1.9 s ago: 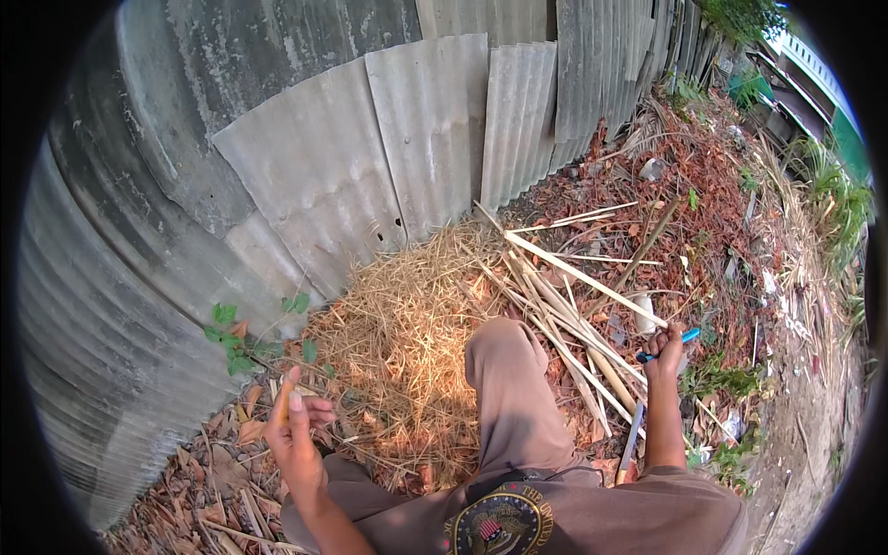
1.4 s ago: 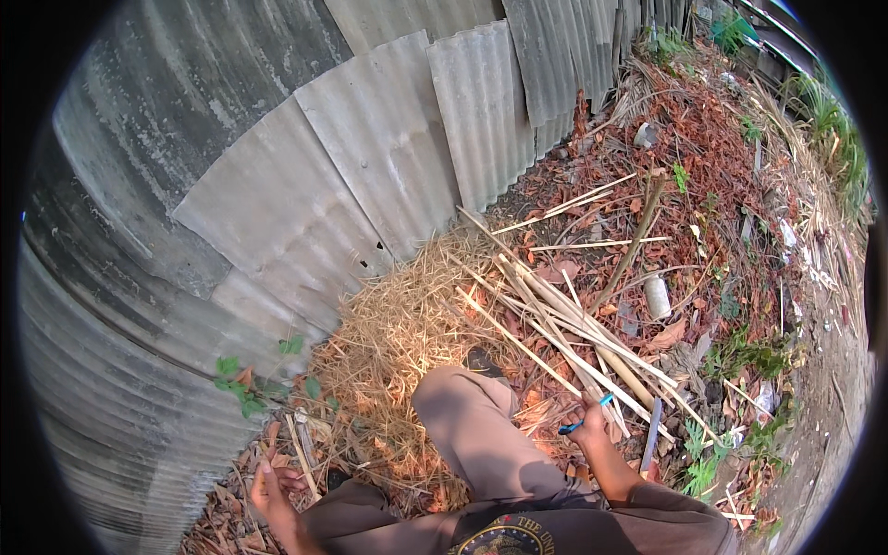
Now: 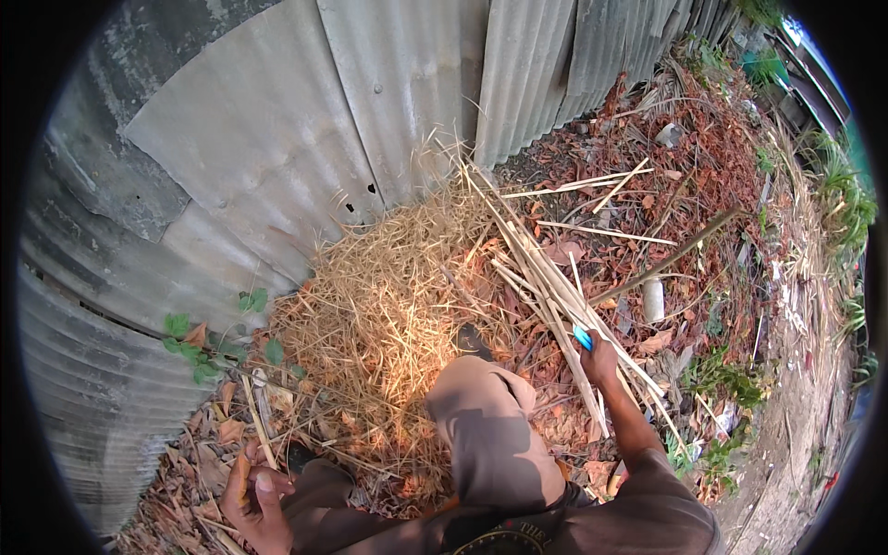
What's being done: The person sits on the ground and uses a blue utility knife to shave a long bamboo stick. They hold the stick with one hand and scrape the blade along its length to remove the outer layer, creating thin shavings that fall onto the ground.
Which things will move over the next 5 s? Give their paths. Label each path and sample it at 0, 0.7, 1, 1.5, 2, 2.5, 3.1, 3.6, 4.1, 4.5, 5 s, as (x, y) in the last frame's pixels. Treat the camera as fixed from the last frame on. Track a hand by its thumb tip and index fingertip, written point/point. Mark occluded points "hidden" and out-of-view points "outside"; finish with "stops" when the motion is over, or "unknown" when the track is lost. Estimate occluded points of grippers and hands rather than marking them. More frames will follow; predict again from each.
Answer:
blue utility knife: (583, 339) (352, 365) (306, 437) (349, 485) (384, 496) (445, 342) (348, 416) (372, 510) (348, 329) (307, 399) (320, 370)
long flat bamboo strip: (534, 271) (157, 262) (206, 462) (296, 516) (343, 471) (339, 411) (315, 413) (293, 465) (302, 468) (302, 460) (338, 462)
right hand: (586, 344)/(587, 333) (377, 354)/(347, 340) (327, 417)/(304, 418) (344, 455)/(320, 457) (368, 474)/(342, 480) (421, 363)/(415, 366) (315, 440)/(312, 445) (362, 541)/(357, 533) (350, 374)/(378, 328) (306, 433)/(330, 382) (313, 396)/(352, 356)

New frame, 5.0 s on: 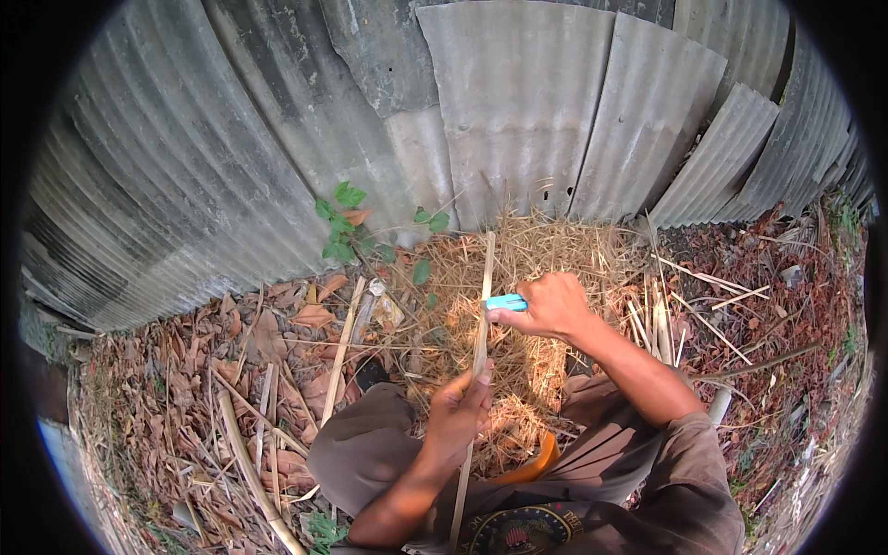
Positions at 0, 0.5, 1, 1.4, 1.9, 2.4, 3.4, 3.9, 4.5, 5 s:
blue utility knife: (506, 302) (504, 305) (561, 243) (508, 338) (505, 335) (595, 212) (514, 319) (551, 250) (520, 340) (577, 242)
long flat bamboo strip: (476, 386) (471, 389) (488, 382) (480, 379) (477, 382) (527, 403) (483, 377) (503, 390) (491, 378) (544, 406)
left hand: (489, 378)/(497, 364) (487, 379)/(492, 365) (493, 386)/(488, 364) (492, 381)/(481, 356) (489, 385)/(489, 371) (523, 417)/(534, 412) (487, 387)/(491, 369) (506, 403)/(514, 391) (497, 397)/(491, 367) (531, 438)/(538, 412)
right hand: (492, 319)/(534, 307) (491, 324)/(530, 303) (541, 244)/(578, 264) (496, 362)/(540, 335) (492, 360)/(531, 329) (577, 207)/(605, 239) (502, 344)/(543, 316) (531, 261)/(565, 261) (507, 362)/(552, 339) (561, 240)/(590, 265)

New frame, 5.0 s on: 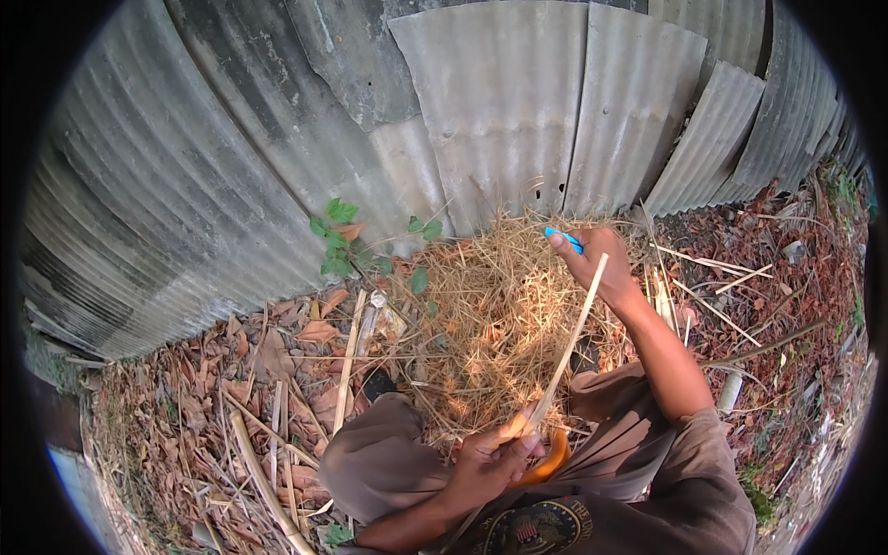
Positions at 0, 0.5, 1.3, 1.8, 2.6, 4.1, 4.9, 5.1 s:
blue utility knife: (565, 240) (517, 337) (552, 241) (532, 325) (510, 345) (561, 272) (598, 209) (585, 228)
long flat bamboo strip: (541, 407) (481, 382) (513, 388) (485, 383) (480, 383) (480, 372) (548, 390) (496, 378)
left hand: (529, 439)/(536, 413) (477, 392)/(482, 362) (501, 405)/(511, 379) (475, 391)/(475, 358) (477, 394)/(478, 363) (477, 394)/(472, 360) (527, 421)/(525, 385) (496, 405)/(491, 372)
right hand: (547, 240)/(580, 262) (503, 364)/(542, 331) (531, 256)/(569, 254) (514, 346)/(552, 325) (497, 366)/(535, 342) (542, 283)/(578, 286) (575, 203)/(603, 235) (568, 230)/(598, 254)

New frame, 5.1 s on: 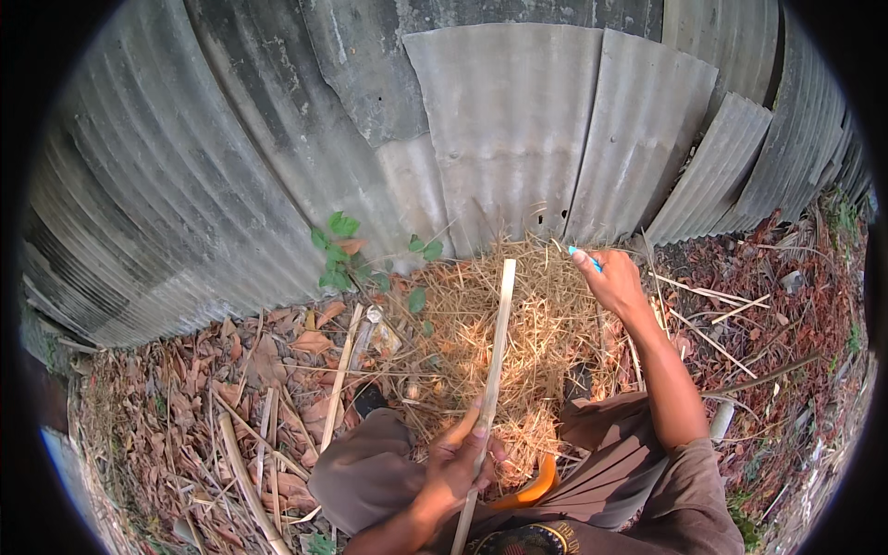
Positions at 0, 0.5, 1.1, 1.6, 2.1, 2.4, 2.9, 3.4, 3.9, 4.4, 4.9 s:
blue utility knife: (586, 258) (512, 361) (556, 238) (510, 361) (505, 355) (586, 217) (512, 361) (509, 365) (548, 255) (509, 371) (580, 239)
long flat bamboo strip: (488, 405) (480, 398) (513, 407) (478, 394) (475, 397) (567, 435) (469, 391) (478, 383) (506, 392) (477, 395) (555, 427)
left hand: (487, 432)/(483, 398) (470, 424)/(474, 392) (499, 441)/(507, 410) (468, 419)/(472, 392) (466, 418)/(478, 398) (522, 462)/(539, 449) (457, 416)/(457, 382) (460, 420)/(469, 387) (492, 433)/(497, 402) (471, 422)/(471, 395) (516, 457)/(526, 437)
right hand: (568, 261)/(597, 285) (498, 386)/(538, 354) (554, 241)/(580, 267) (499, 379)/(538, 356) (490, 381)/(527, 352) (580, 221)/(602, 260) (500, 383)/(537, 356) (494, 391)/(532, 359) (538, 256)/(569, 279) (496, 392)/(539, 369) (564, 239)/(593, 271)

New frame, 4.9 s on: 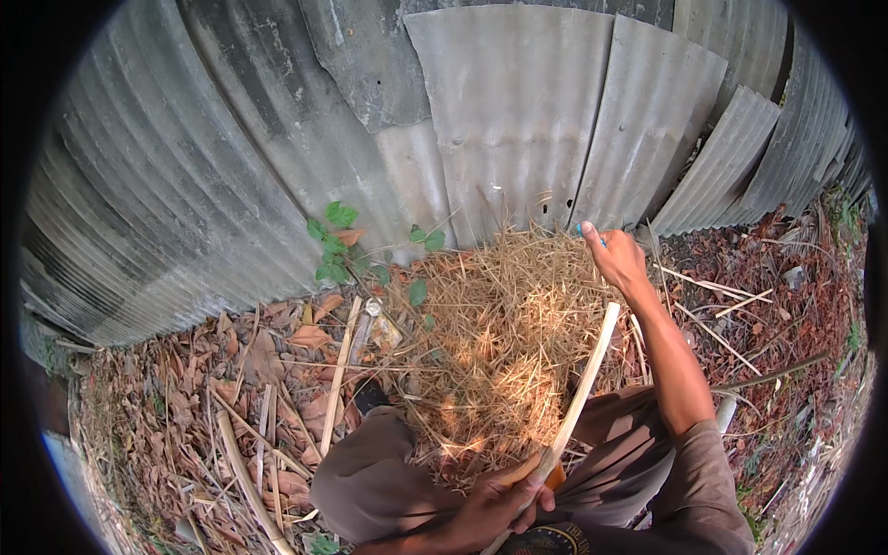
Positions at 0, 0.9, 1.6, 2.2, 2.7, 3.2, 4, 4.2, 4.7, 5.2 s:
blue utility knife: (588, 232) (515, 335) (528, 300) (546, 286) (631, 212) (559, 271) (523, 330) (510, 362) (506, 343) (549, 264)
long flat bamboo strip: (566, 430) (480, 409) (487, 419) (500, 409) (559, 366) (518, 357) (490, 351) (488, 356) (481, 358) (518, 361)
left hand: (526, 463)/(535, 440) (478, 430)/(473, 397) (483, 438)/(478, 405) (490, 426)/(503, 408) (519, 441)/(535, 448) (499, 423)/(513, 430) (484, 423)/(483, 397) (483, 424)/(481, 396) (483, 435)/(486, 412) (506, 446)/(514, 428)
right hand: (572, 232)/(601, 265) (497, 361)/(538, 344) (513, 309)/(552, 306) (519, 288)/(535, 307) (609, 199)/(604, 219) (528, 292)/(536, 310) (507, 350)/(546, 337) (497, 383)/(544, 363) (494, 362)/(538, 335) (533, 279)/(567, 266)

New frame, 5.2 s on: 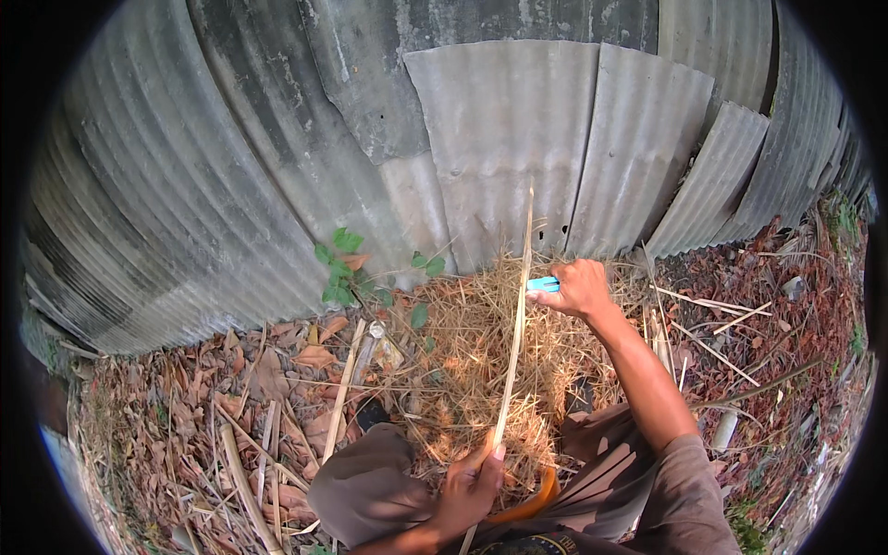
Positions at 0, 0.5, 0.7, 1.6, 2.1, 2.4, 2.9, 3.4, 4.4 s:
blue utility knife: (542, 284) (553, 273) (551, 275) (537, 285) (544, 288) (530, 333) (499, 392) (496, 387) (491, 399)
long flat bamboo strip: (511, 375) (518, 389) (505, 392) (508, 378) (516, 386) (490, 383) (471, 384) (475, 370) (472, 378)
left hand: (499, 455)/(507, 439) (509, 449)/(520, 440) (497, 441)/(507, 435) (500, 448)/(503, 466) (501, 452)/(504, 469) (483, 437)/(488, 454) (472, 434)/(476, 416) (477, 440)/(481, 423) (473, 449)/(476, 442)
right hand: (527, 298)/(561, 287) (540, 283)/(571, 275) (534, 275)/(563, 300) (532, 292)/(559, 288) (543, 259)/(562, 304) (514, 349)/(559, 349) (487, 416)/(534, 388) (486, 409)/(528, 384) (481, 421)/(519, 393)

